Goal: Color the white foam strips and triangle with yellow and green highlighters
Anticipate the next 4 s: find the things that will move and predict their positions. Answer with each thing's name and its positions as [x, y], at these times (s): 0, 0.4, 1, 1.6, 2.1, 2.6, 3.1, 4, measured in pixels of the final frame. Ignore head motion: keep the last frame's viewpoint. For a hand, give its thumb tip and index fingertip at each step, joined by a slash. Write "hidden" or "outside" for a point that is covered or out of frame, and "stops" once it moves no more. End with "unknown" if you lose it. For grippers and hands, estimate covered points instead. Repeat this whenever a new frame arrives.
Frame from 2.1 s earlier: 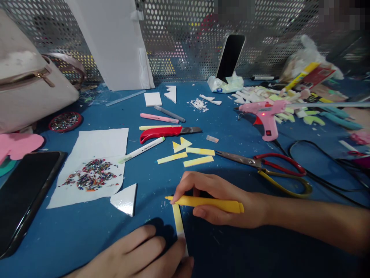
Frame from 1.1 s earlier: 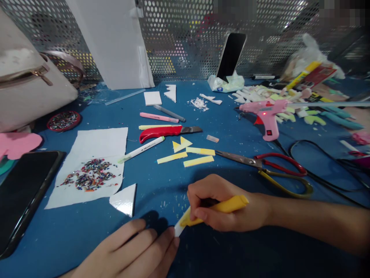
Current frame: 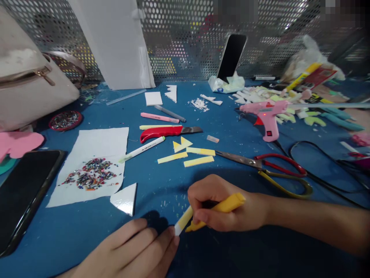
yellow highlighter: [216, 212] [216, 209] [217, 208] [213, 203] [218, 206] [218, 203] [217, 199] [216, 198]
left hand: [163, 256]/[177, 242] [168, 265]/[179, 242] [167, 266]/[178, 243] unknown
right hand: [193, 220]/[204, 221] [192, 215]/[201, 219] [194, 214]/[203, 219] [191, 209]/[204, 215] [192, 209]/[207, 213] [192, 206]/[207, 209] [192, 203]/[206, 208] [192, 194]/[207, 205]

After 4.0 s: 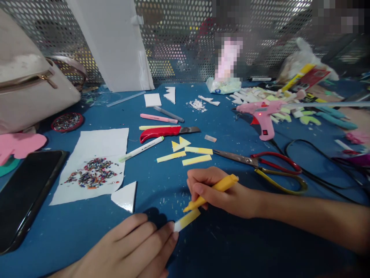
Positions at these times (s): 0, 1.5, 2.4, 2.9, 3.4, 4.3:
yellow highlighter: [212, 193] [213, 205] [215, 202] [213, 197] [216, 200] [213, 196]
white foam strip partly colored yellow: [185, 222] [184, 222] [184, 222] [185, 224] [182, 225] [175, 217]
left hand: [169, 260]/[178, 238] [170, 262]/[179, 238] [170, 262]/[178, 240] [169, 260]/[178, 240] [167, 254]/[179, 243] [168, 263]/[176, 254]
right hand: [189, 189]/[204, 200] [190, 206]/[202, 211] [191, 201]/[206, 209] [190, 195]/[207, 206] [191, 199]/[210, 213] [192, 191]/[201, 205]

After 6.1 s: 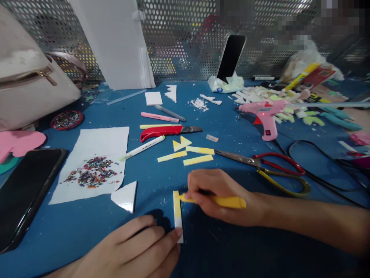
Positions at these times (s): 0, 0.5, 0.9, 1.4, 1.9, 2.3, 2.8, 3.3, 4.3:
yellow highlighter: [214, 201] [216, 204] [217, 213] [213, 190] [217, 203] [215, 191] [216, 196] [216, 208] [208, 197]
white foam strip partly colored yellow: [178, 216] [178, 216] [178, 217] [178, 216] [178, 217] [178, 216] [178, 216] [178, 217] [180, 228]
left hand: [168, 263]/[180, 251] [167, 262]/[179, 251] [167, 267]/[179, 251] [168, 263]/[179, 251] [168, 263]/[179, 250] [166, 267]/[180, 250] [165, 267]/[179, 251] [167, 260]/[179, 248] outside/[185, 261]
right hand: [193, 197]/[200, 204] [195, 200]/[201, 209] [195, 205]/[201, 213] [195, 189]/[201, 199] [195, 196]/[201, 205] [196, 190]/[201, 202] [197, 190]/[200, 203] [194, 198]/[197, 207] [191, 203]/[181, 198]

